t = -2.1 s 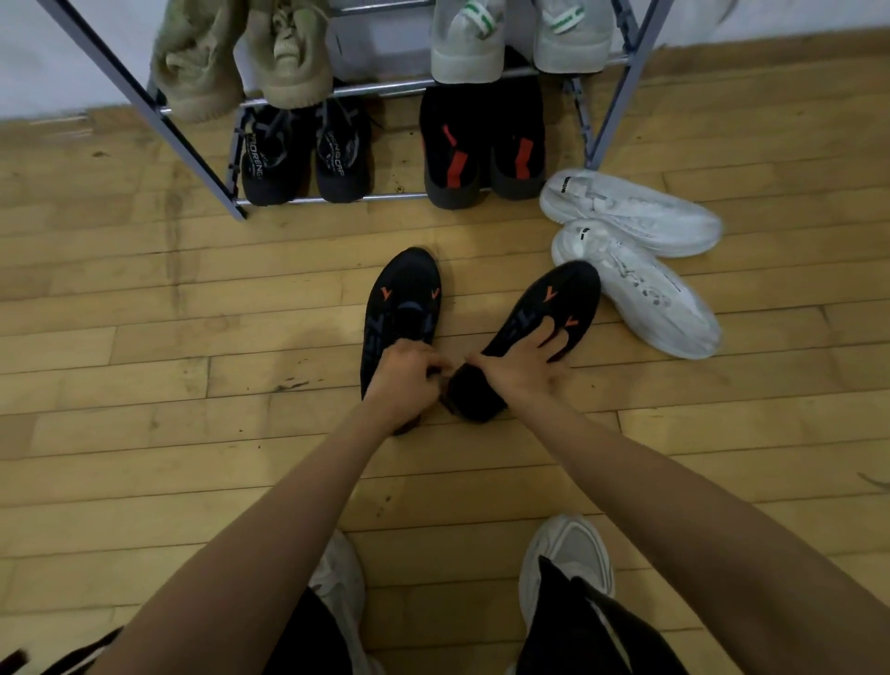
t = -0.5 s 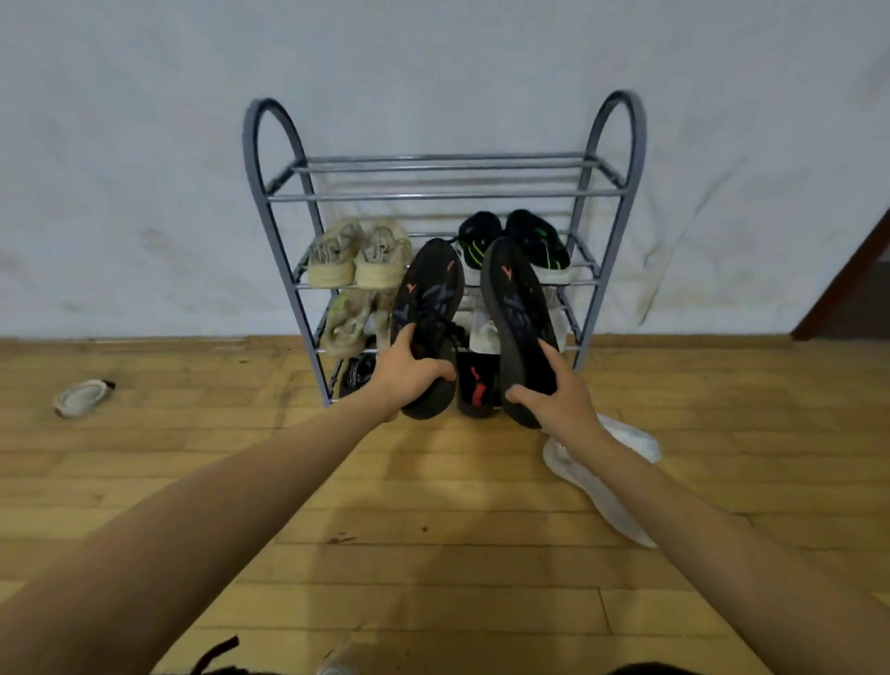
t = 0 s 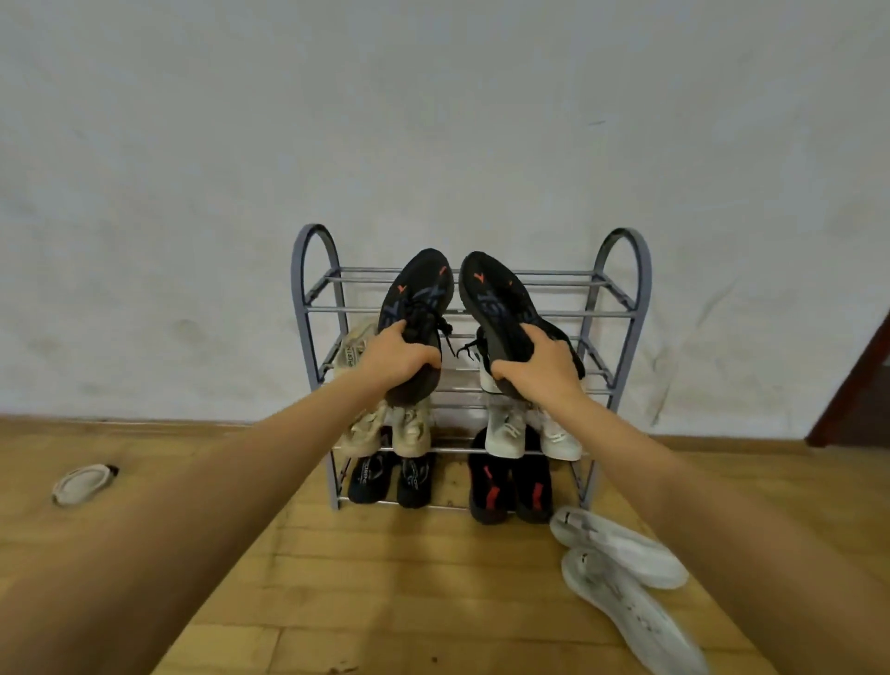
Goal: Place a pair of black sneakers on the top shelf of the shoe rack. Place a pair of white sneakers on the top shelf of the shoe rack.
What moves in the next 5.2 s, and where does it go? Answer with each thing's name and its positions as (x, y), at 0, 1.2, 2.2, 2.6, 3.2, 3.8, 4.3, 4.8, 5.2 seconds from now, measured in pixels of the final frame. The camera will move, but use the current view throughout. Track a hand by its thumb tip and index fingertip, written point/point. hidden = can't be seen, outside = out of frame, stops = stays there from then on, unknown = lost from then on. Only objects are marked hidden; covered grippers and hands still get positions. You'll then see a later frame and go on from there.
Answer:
black sneaker with orange marks: (414, 317) (351, 273) (351, 283) stops
black sneaker with orange marks: (501, 317) (402, 273) (411, 283) stops
white sneaker: (633, 612) (633, 612) (633, 612) (633, 612) (637, 612) (605, 606) (531, 603) (520, 585) (521, 585)
left hand: (440, 358)/(406, 321) (372, 284)/(343, 278) (462, 400)/(463, 367) (565, 510)/(563, 485) (593, 558)/(593, 538) (570, 605)/(564, 561) (513, 643)/(497, 597) (518, 636)/(481, 596) (522, 643)/(483, 600)
right hand: (492, 366)/(518, 327) (381, 287)/(421, 271) (501, 405)/(505, 366) (633, 512)/(632, 484) (625, 575)/(644, 555) (611, 637)/(604, 578) (538, 602)/(514, 574) (560, 534)/(560, 524) (553, 533)/(557, 522)

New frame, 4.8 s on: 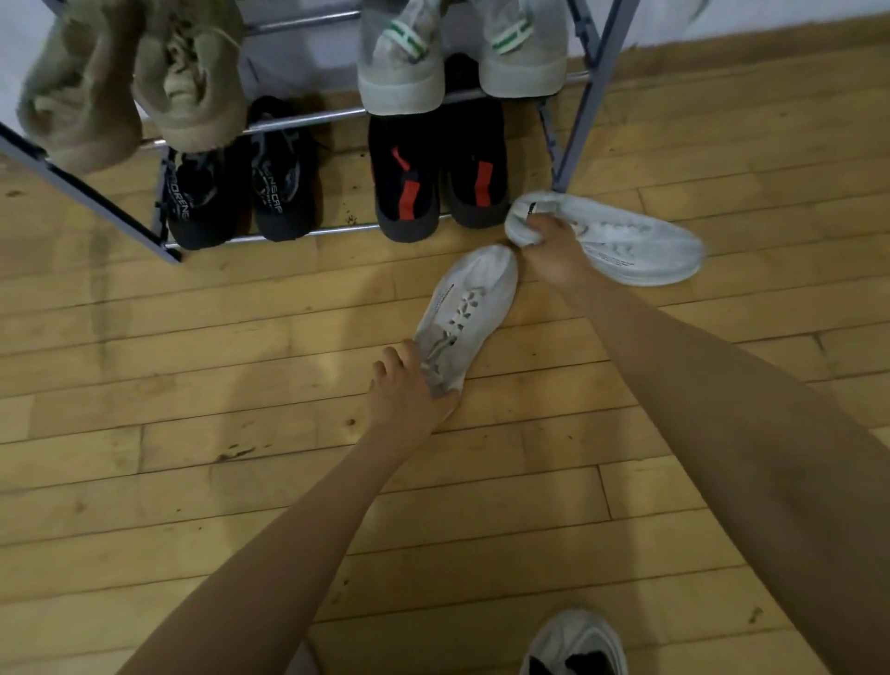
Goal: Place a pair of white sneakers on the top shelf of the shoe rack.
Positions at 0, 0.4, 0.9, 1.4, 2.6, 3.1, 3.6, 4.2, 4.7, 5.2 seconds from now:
white sneaker: (462, 323) (462, 323) (467, 328) (451, 317) (479, 352) (440, 291) hidden hidden hidden hidden
white sneaker: (608, 239) (609, 237) (609, 239) (601, 246) (563, 344) (577, 204) outside hidden outside outside
left hand: (459, 386)/(406, 347) (465, 393)/(410, 351) (486, 392)/(423, 340) (467, 390)/(419, 364) (502, 436)/(447, 366) (480, 406)/(430, 335) unknown
right hand: (521, 243)/(522, 226) (510, 245)/(518, 224) (520, 231)/(528, 208) (523, 230)/(517, 228) (539, 413)/(581, 350) (565, 360)/(624, 246) unknown

